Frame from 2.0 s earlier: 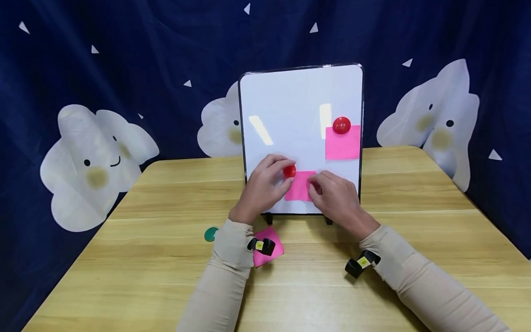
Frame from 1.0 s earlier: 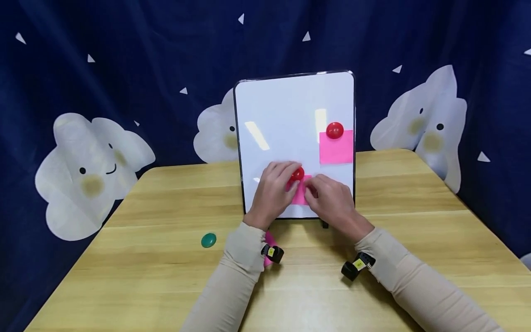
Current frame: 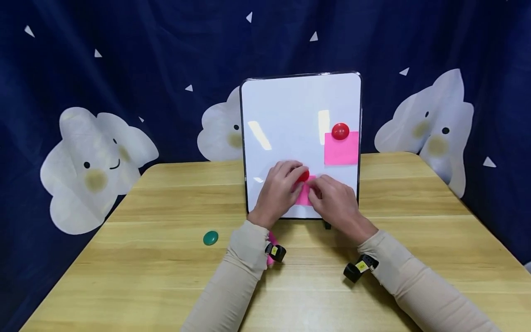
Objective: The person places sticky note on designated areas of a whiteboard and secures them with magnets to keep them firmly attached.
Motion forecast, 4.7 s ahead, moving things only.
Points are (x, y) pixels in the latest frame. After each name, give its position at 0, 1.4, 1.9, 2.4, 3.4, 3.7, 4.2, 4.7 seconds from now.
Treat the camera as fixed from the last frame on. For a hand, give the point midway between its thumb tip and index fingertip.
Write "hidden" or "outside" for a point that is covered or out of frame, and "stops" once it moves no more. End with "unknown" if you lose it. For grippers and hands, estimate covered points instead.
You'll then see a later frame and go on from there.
left hand: (306, 178) (305, 175) (298, 179) (279, 188) (252, 217) (246, 222) (233, 220) (227, 220)
right hand: (308, 189) (308, 189) (308, 189) (300, 195) (278, 226) (274, 233) (271, 238) (270, 244)

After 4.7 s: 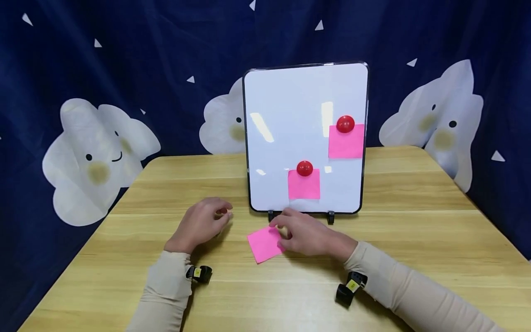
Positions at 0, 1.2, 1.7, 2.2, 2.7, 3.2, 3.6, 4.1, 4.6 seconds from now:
left hand: (229, 213) (215, 221) (217, 224) (217, 228) (216, 230) (214, 232) (214, 231) (213, 230) (217, 225)

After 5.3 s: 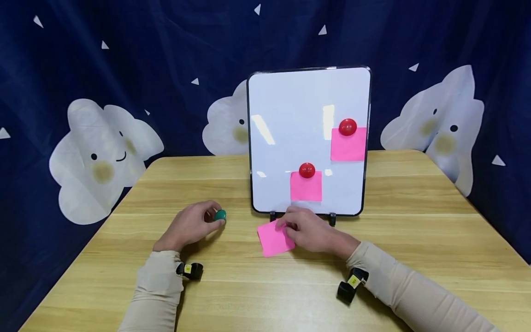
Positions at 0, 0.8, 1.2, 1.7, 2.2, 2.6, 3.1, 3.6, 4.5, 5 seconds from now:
green round magnet: (220, 216) (219, 213) (219, 211) (221, 210) (223, 210) (225, 208) (226, 207) (226, 206) (229, 205) (233, 205)
pink sticky note: (275, 238) (275, 235) (274, 230) (273, 227) (274, 224) (273, 212) (277, 186) (270, 175) (272, 157) (271, 156)
left hand: (221, 219) (221, 214) (220, 214) (222, 213) (224, 212) (226, 210) (226, 208) (226, 207) (230, 206) (233, 206)
right hand: (280, 231) (279, 229) (279, 226) (279, 224) (278, 220) (279, 209) (284, 184) (277, 175) (278, 157) (277, 159)

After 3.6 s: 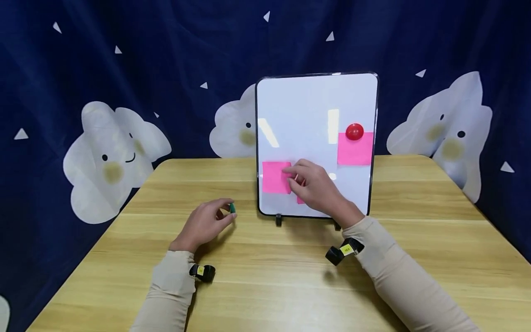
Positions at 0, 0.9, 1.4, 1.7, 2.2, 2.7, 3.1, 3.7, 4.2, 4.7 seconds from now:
green round magnet: (232, 208) (236, 207) (239, 207) (238, 204) (242, 193) (246, 183) (250, 174) (255, 162) (260, 154) (267, 148)
pink sticky note: (277, 178) (279, 161) stops
left hand: (233, 209) (237, 208) (239, 208) (238, 205) (243, 194) (246, 184) (251, 174) (255, 162) (260, 154) (267, 146)
right hand: (284, 178) (285, 160) (284, 162) (282, 160) stops

